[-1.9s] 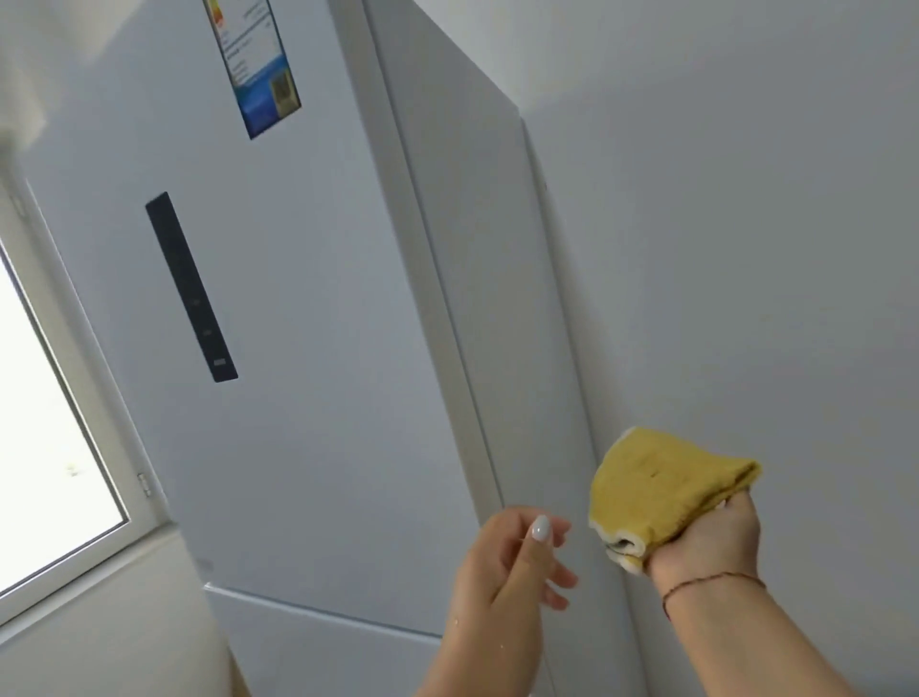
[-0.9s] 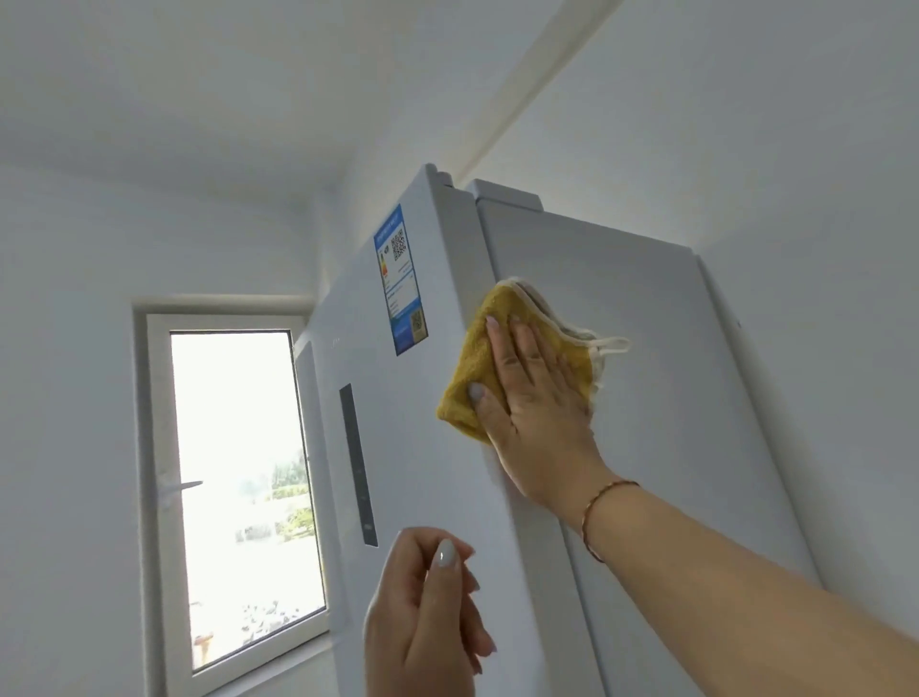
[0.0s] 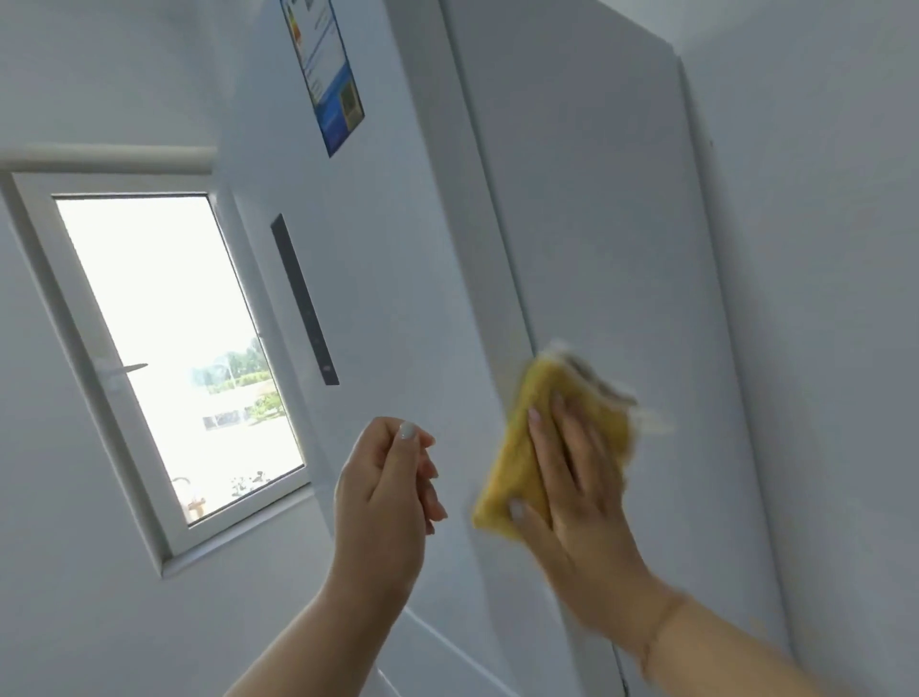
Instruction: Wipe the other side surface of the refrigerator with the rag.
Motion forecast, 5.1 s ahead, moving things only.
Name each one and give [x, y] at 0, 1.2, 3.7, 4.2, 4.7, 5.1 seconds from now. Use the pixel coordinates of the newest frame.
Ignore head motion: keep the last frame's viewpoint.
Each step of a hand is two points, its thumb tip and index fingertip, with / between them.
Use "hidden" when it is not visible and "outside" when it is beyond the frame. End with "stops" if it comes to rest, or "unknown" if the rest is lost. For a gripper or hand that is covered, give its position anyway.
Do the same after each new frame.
yellow rag with white trim: [553, 438] outside hidden hidden outside outside
left hand: [402, 429]/[431, 451] [492, 583]/[514, 614] outside unknown
right hand: [508, 495]/[526, 407] outside/[637, 668] unknown

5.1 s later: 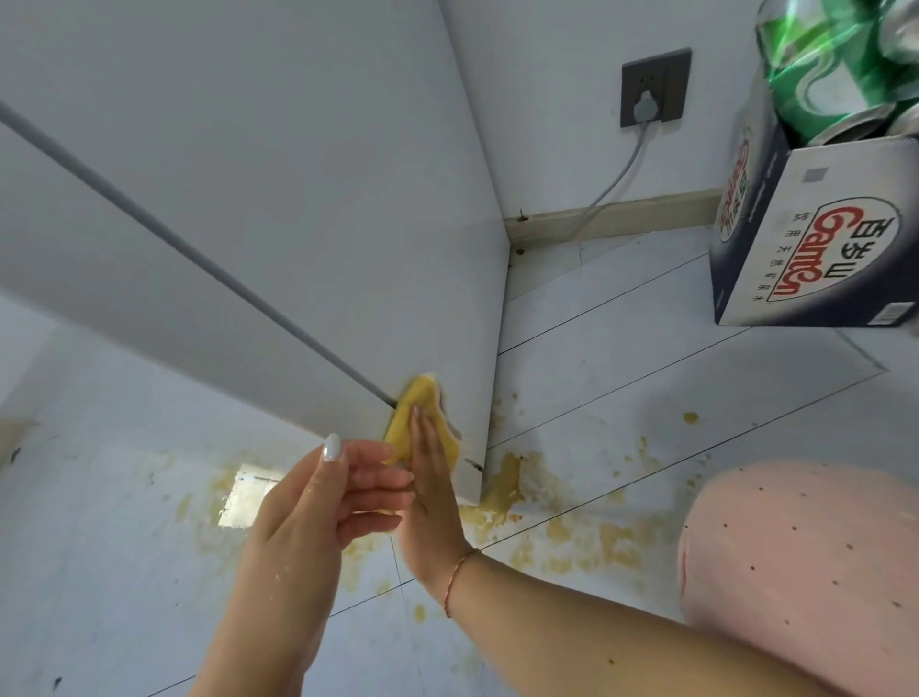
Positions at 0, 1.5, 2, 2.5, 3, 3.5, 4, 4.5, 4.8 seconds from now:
yellow rag with white trim: [421, 427] [462, 485] [455, 475] [448, 465] [430, 469] [337, 369] outside hidden hidden
right hand: [391, 453]/[412, 403] [468, 455]/[456, 457] unknown

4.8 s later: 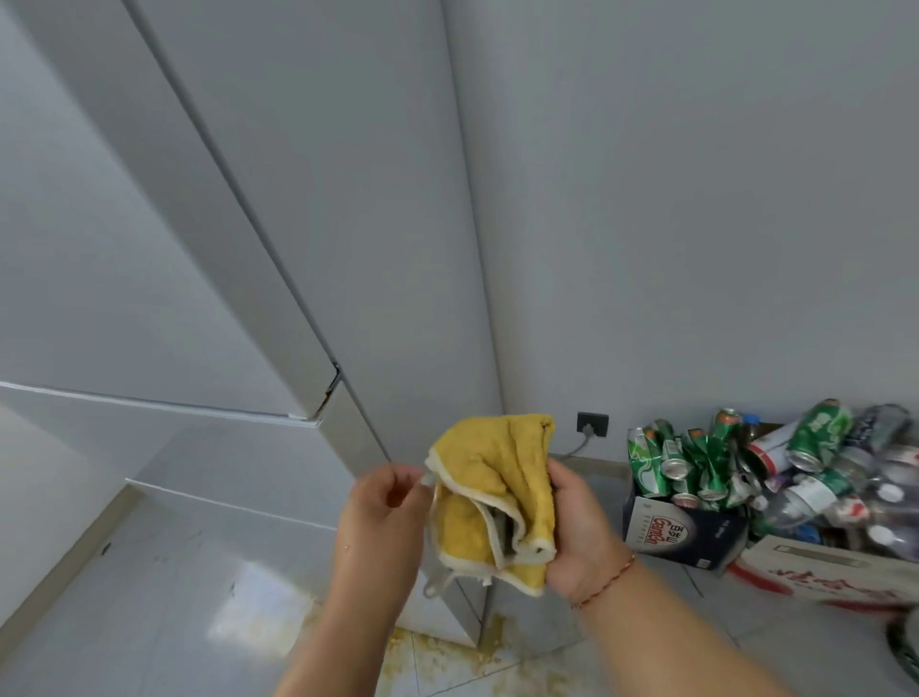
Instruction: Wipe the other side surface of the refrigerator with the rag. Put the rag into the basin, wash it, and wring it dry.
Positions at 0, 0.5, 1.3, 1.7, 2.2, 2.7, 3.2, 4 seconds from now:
yellow rag with white trim: [492, 496] [560, 474] [423, 539] [181, 688] outside outside outside outside
left hand: [422, 479]/[433, 490] [566, 480]/[566, 479] [369, 548]/[342, 522] outside outside outside outside outside
right hand: [518, 450]/[469, 468] [593, 410]/[514, 452] [439, 553]/[407, 503] [254, 634]/[226, 634] outside outside outside outside

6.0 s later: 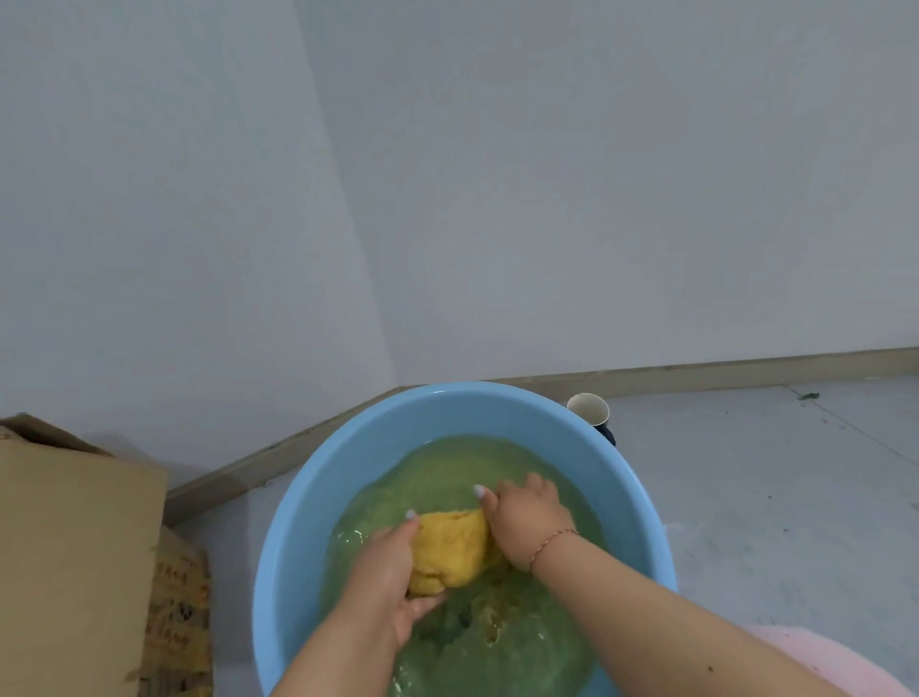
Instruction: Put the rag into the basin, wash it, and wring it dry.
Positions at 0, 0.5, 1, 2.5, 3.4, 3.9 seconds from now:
yellow rag with white trim: [451, 548] [389, 584] [449, 549] [466, 514] [444, 536] [454, 563]
right hand: [483, 485]/[501, 500] [346, 594]/[365, 595] [476, 497]/[493, 514] [475, 537]/[466, 546] [454, 557]/[463, 517] [427, 604]/[429, 614]

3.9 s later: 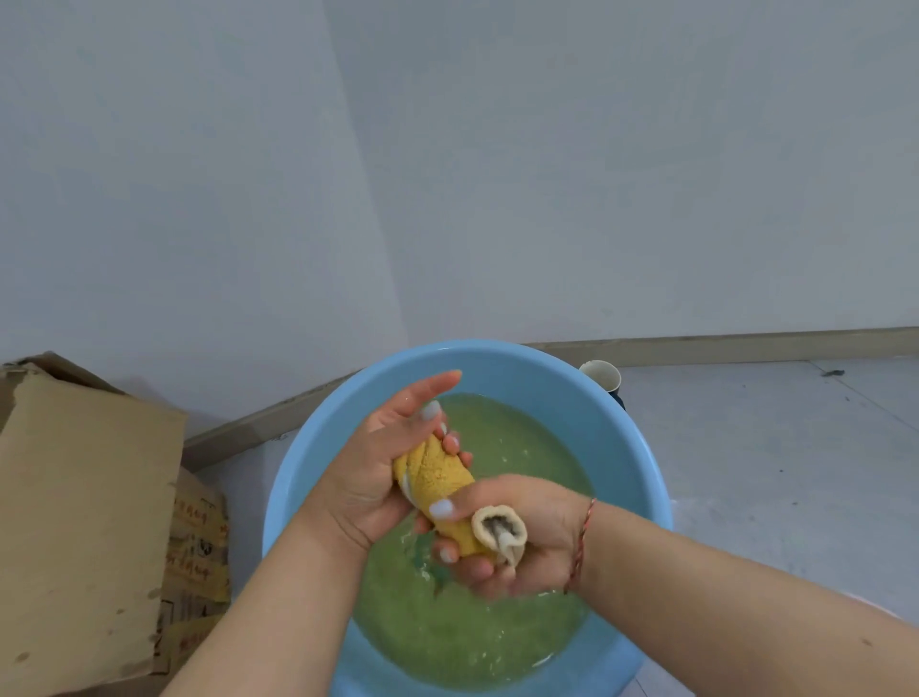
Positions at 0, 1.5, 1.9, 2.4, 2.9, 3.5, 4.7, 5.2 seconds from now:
yellow rag with white trim: [451, 497] [436, 478] [458, 492] [446, 485] [418, 457] [417, 442] [431, 464] [439, 441]
left hand: [456, 419]/[467, 382] [487, 366]/[422, 403] [465, 448]/[467, 453] [445, 421]/[444, 450] [389, 407]/[396, 399] [430, 404]/[441, 422] [417, 408]/[416, 380] [411, 444]/[394, 388]
right hand: [424, 532]/[425, 543] [395, 519]/[419, 520] [440, 532]/[445, 527] [427, 510]/[457, 476] [468, 409]/[473, 429] [540, 329]/[488, 366] [451, 410]/[467, 395] [463, 446]/[468, 382]

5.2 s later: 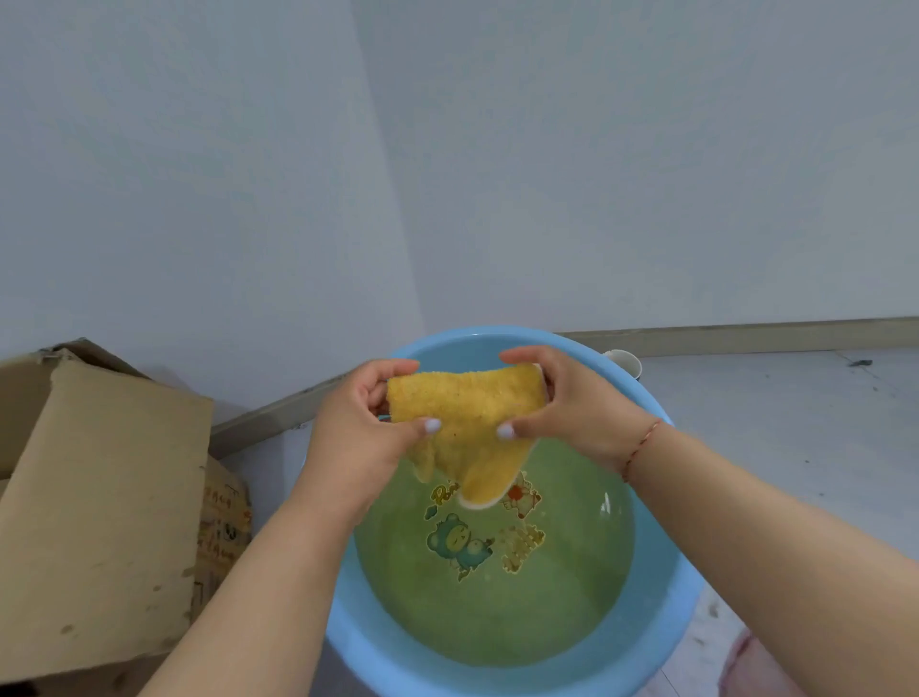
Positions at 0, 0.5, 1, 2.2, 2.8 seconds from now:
yellow rag with white trim: [468, 424] [473, 406] [465, 420] [634, 401] [632, 409]
left hand: [441, 426]/[424, 370] [440, 372]/[407, 362] [406, 386]/[410, 382] [609, 387]/[567, 373] [591, 385]/[554, 380]
right hand: [492, 429]/[495, 366] [502, 385]/[504, 365] [507, 402]/[485, 393] [707, 428]/[709, 431] [652, 383]/[653, 384]

